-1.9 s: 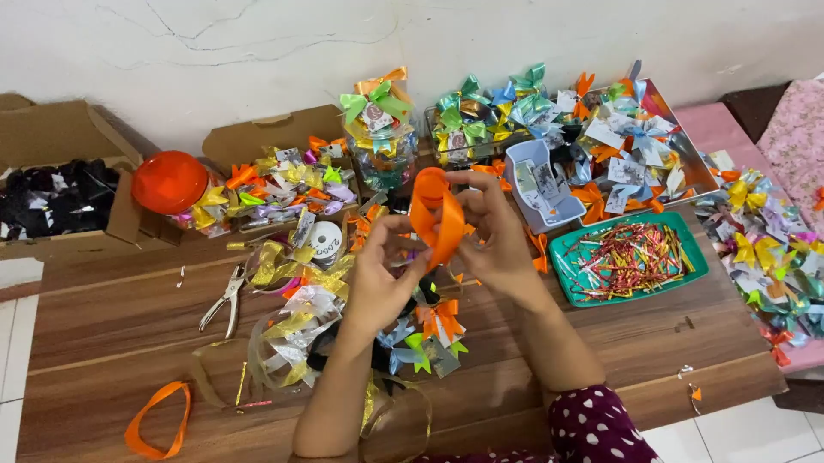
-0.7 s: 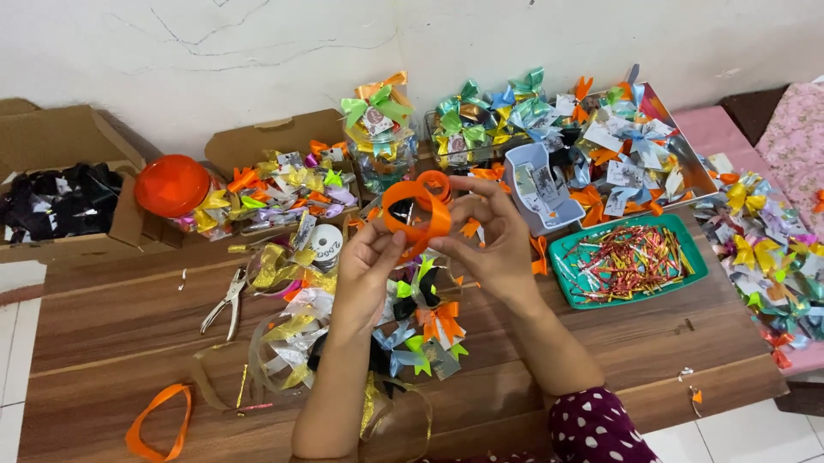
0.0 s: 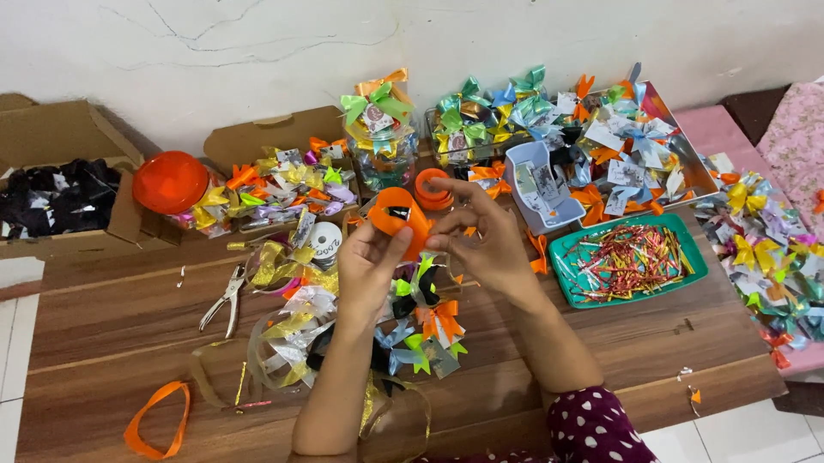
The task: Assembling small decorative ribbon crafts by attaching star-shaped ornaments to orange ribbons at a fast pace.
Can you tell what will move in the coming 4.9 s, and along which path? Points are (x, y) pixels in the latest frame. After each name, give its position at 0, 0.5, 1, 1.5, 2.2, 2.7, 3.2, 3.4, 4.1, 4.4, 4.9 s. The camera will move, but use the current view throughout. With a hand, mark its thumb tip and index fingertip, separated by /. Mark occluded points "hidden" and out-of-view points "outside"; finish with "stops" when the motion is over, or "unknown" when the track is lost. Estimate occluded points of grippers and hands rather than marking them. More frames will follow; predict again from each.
orange satin ribbon piece: (402, 220) (406, 223) (424, 234) (431, 233) (418, 236) (423, 229) (424, 232) (425, 240) (418, 242) (423, 242) (432, 247)
left hand: (409, 231)/(405, 219) (420, 232)/(414, 218) (423, 241)/(422, 235) (426, 250)/(426, 241) (416, 231)/(420, 227) (421, 238)/(415, 226) (430, 244)/(408, 210) (429, 244)/(416, 235) (427, 249)/(414, 242) (429, 246)/(422, 238) (451, 272)/(432, 242)
right hand: (422, 240)/(430, 177) (429, 246)/(431, 181) (437, 237)/(434, 204) (436, 234)/(432, 198) (424, 232)/(417, 228) (431, 237)/(426, 226) (435, 234)/(435, 232) (436, 237)/(435, 236) (434, 240)/(430, 242) (441, 233)/(436, 237) (450, 237)/(445, 240)

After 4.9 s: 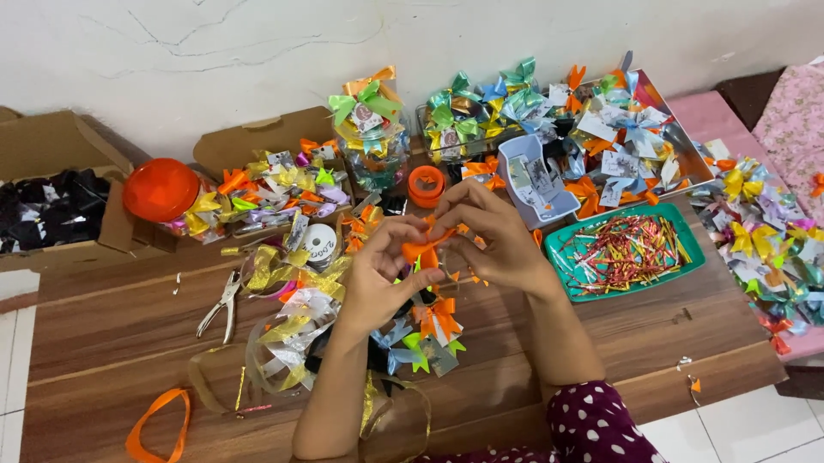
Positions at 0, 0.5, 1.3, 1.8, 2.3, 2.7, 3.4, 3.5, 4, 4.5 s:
orange satin ribbon piece: (422, 248) (422, 245) (411, 217) (411, 220) (418, 243) (418, 234) (409, 243) (411, 240) (412, 238) (413, 246)
left hand: (443, 272)/(423, 243) (425, 256)/(418, 241) (418, 245)/(369, 197) (421, 245)/(382, 203) (424, 249)/(401, 213) (419, 243)/(396, 211) (428, 256)/(407, 217) (433, 260)/(408, 218) (421, 246)/(398, 212) (420, 242)/(406, 229)
right hand: (440, 237)/(435, 240) (443, 237)/(427, 235) (425, 227)/(429, 185) (431, 218)/(427, 176) (455, 225)/(417, 229) (451, 211)/(437, 177) (439, 228)/(414, 251) (448, 229)/(421, 250) (430, 247)/(421, 179) (432, 225)/(411, 196)

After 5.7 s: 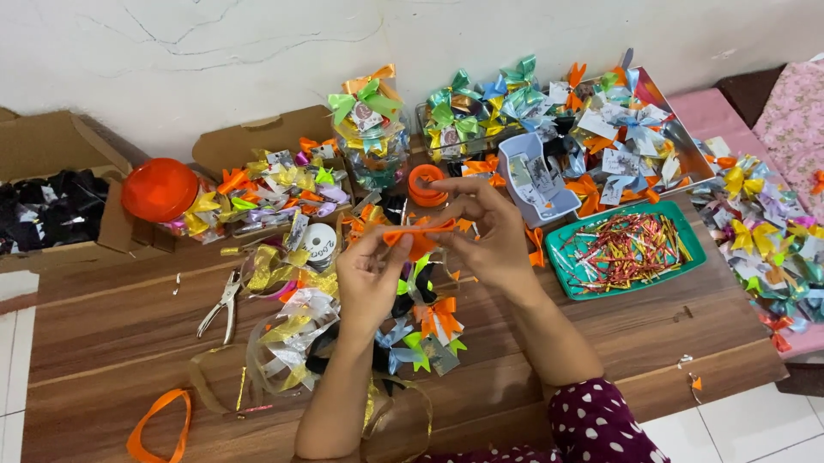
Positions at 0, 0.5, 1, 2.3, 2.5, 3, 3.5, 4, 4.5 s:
orange satin ribbon piece: (416, 238) (418, 242) (419, 242) (394, 233) (392, 234) (396, 234) (399, 232) (398, 233) (420, 235)
left hand: (411, 237)/(414, 233) (422, 241)/(419, 237) (418, 235)/(416, 234) (388, 232)/(376, 265) (389, 234)/(390, 245) (391, 234)/(392, 245) (393, 233)/(394, 241) (393, 234)/(392, 223) (417, 241)/(415, 235)
right hand: (428, 231)/(430, 181) (430, 242)/(437, 173) (431, 227)/(434, 170) (635, 239)/(663, 217) (648, 227)/(657, 233) (620, 226)/(647, 227) (657, 232)/(654, 233) (654, 226)/(663, 241) (520, 219)/(527, 205)

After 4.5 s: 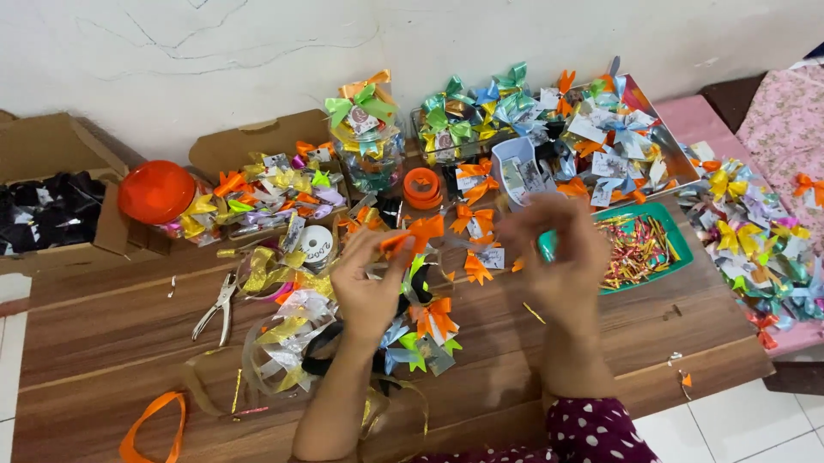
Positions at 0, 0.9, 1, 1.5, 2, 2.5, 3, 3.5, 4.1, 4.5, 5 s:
orange satin ribbon piece: (415, 237) (426, 245) (420, 245) (422, 243) (426, 264) (425, 261) (406, 254) (427, 266) (420, 257) (423, 256) (415, 247)
gold twist tie: hidden hidden hidden (441, 250) (443, 213) (435, 225) (427, 235) (420, 245) (460, 241) (489, 238) hidden
left hand: (412, 243)/(410, 236) (403, 244)/(418, 243) (395, 243)/(411, 241) (417, 244)/(416, 237) (442, 257)/(435, 252) (437, 258)/(433, 259) (410, 245)/(406, 251) (431, 255)/(430, 253) (418, 250)/(413, 249) (424, 253)/(417, 249) (426, 251)/(419, 251)
right hand: (511, 221)/(518, 207) (446, 260)/(430, 252) (440, 263)/(426, 246) (443, 273)/(444, 232) (440, 235)/(453, 198) (444, 236)/(418, 239) (428, 254)/(409, 229) (421, 240)/(420, 234) (434, 247)/(410, 233) (501, 222)/(476, 217) (448, 244)/(419, 237)

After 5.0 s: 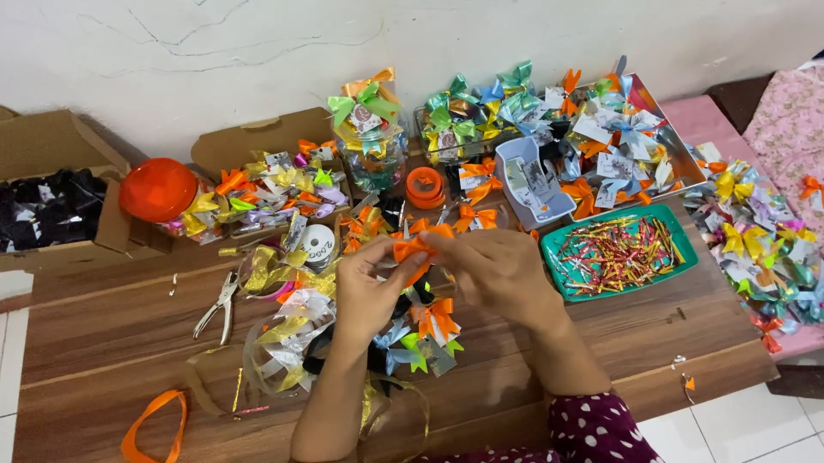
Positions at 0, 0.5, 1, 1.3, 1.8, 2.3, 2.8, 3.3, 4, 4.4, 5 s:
orange satin ribbon piece: (417, 248) (424, 261) (429, 258) (431, 249) (430, 255) (430, 268) (436, 265) (437, 257) (430, 248) (416, 234) (423, 235)
left hand: (428, 251)/(421, 252) (432, 259)/(430, 254) (434, 255)/(433, 255) (432, 253)/(425, 251) (436, 260)/(433, 250) (437, 269)/(433, 255) (439, 267)/(435, 246) (446, 259)/(438, 239) (440, 252)/(434, 247) (423, 247)/(417, 239) (431, 256)/(420, 246)
right hand: (451, 245)/(421, 238) (448, 254)/(439, 255) (444, 249)/(447, 251) (454, 249)/(448, 223) (444, 263)/(428, 245) (449, 258)/(435, 263) (453, 249)/(445, 253) (459, 242)/(447, 250) (467, 234)/(454, 249) (458, 244)/(453, 202) (446, 256)/(447, 252)

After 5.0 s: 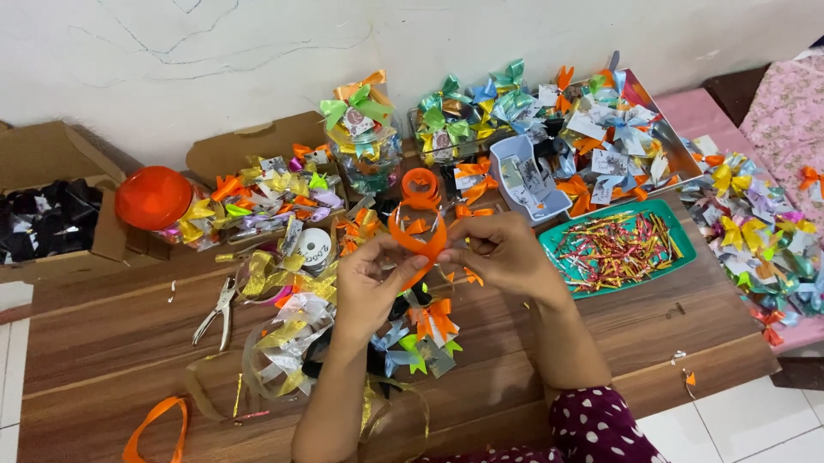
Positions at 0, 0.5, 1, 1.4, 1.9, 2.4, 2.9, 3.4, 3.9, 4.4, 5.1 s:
orange satin ribbon piece: (417, 237) (429, 223) (421, 222) (421, 227) (431, 244) (426, 245) (425, 244) (427, 242) (422, 235) (428, 251) (430, 259)
gold twist tie: hidden hidden hidden hidden (474, 238) (489, 239) (477, 233) (485, 231) (501, 213) (500, 256) (486, 257)
left hand: (426, 258)/(414, 248) (428, 261)/(416, 244) (430, 250)/(425, 243) (428, 249)/(426, 244) (431, 259)/(430, 248) (432, 265)/(435, 248) (429, 265)/(431, 248) (430, 267)/(432, 242) (422, 264)/(426, 240) (425, 266)/(427, 241) (432, 272)/(431, 252)
right hand: (440, 257)/(441, 253) (440, 245)/(448, 253) (443, 243)/(465, 260) (438, 248)/(467, 265) (449, 245)/(429, 219) (449, 239)/(434, 207) (448, 232)/(433, 208) (452, 219)/(441, 220) (456, 208)/(438, 181) (457, 222)/(431, 234) (452, 235)/(432, 266)

